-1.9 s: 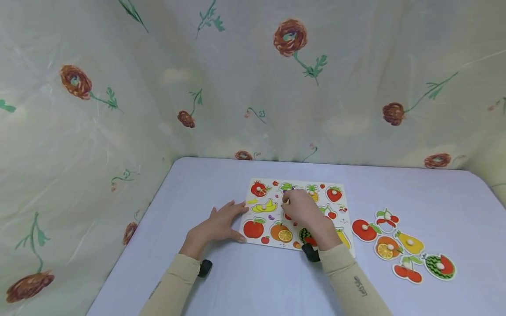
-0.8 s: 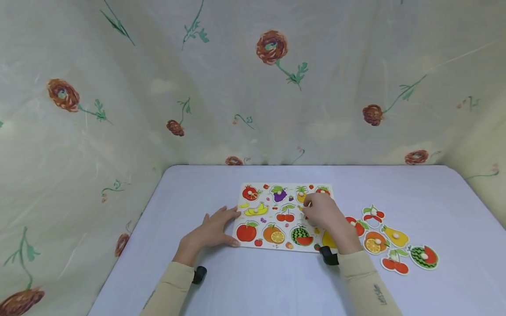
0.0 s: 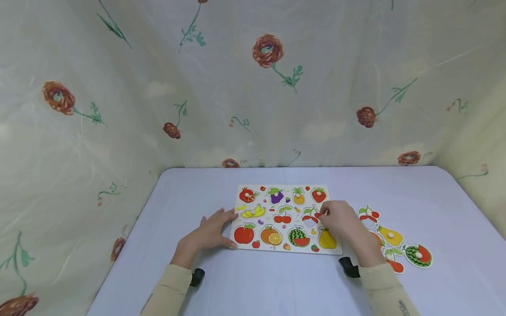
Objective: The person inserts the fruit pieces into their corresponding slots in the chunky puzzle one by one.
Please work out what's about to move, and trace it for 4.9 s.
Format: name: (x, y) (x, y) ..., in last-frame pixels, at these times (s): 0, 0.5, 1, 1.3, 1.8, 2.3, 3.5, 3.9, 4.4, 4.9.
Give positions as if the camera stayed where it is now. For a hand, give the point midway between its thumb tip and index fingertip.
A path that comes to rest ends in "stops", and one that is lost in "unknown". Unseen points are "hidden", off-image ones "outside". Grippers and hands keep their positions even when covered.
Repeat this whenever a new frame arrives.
red cherry pair puzzle piece: (394, 261) (394, 261) (394, 261) (394, 261) (394, 261) hidden (359, 245) (347, 241) (336, 236) (324, 232)
right hand: (325, 213) (344, 214) (358, 222) (368, 229) (378, 241) unknown

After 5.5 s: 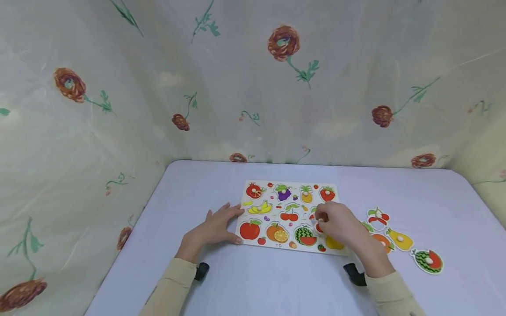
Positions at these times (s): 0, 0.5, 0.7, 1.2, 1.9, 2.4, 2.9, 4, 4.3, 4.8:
red cherry pair puzzle piece: (320, 226) (311, 223) (307, 221) (300, 220) (290, 216) (286, 216) (285, 215) (285, 215) (289, 213) (289, 213)
right hand: (322, 218) (312, 214) (310, 213) (304, 210) (296, 209) (292, 208) (290, 207) (292, 207) (295, 205) (305, 202)

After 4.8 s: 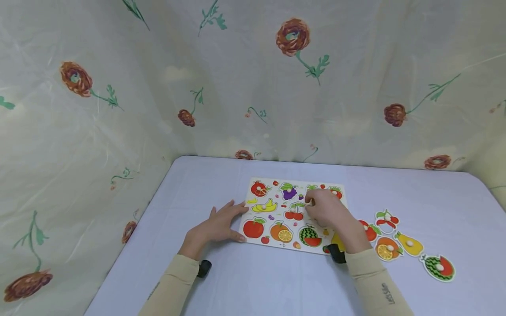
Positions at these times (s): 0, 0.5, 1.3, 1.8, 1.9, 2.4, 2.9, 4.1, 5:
red and white lychee puzzle piece: (387, 220) (387, 220) (387, 220) (387, 220) (387, 220) (387, 220) (387, 222) (379, 215) (353, 211)
right hand: (311, 201) (325, 200) (348, 200) (372, 202) (377, 204) (384, 217) (387, 216) (380, 210) (357, 207)

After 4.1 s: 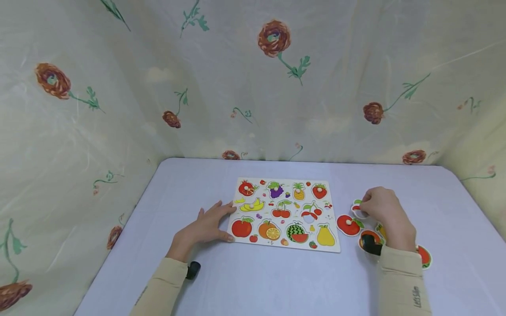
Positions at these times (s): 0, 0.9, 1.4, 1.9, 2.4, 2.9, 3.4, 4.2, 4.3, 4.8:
red and white lychee puzzle piece: (361, 209) (337, 207) (328, 209) (318, 211) (312, 212) stops
right hand: (363, 204) (341, 203) (333, 204) (326, 205) (321, 206) (316, 207) stops

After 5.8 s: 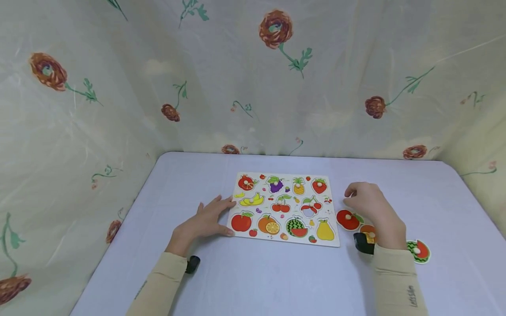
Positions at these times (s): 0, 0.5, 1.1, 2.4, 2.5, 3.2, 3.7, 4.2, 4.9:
red apple puzzle piece: (348, 219) (348, 219) (347, 220) (344, 218) (342, 218) (328, 219) (314, 219) (306, 220) (291, 222)
right hand: (346, 197) (349, 208) (349, 215) (348, 211) (345, 211) (331, 211) (323, 210) (315, 212) (304, 215)

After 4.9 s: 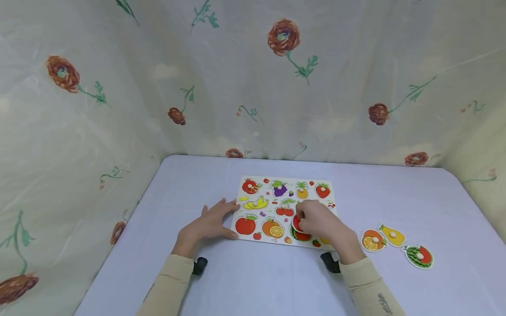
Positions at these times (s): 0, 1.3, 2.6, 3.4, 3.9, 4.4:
red apple puzzle piece: (300, 223) (277, 227) (256, 227) (246, 226) (243, 226) (242, 225)
right hand: (308, 218) (286, 222) (265, 221) (256, 220) (252, 219) (250, 217)

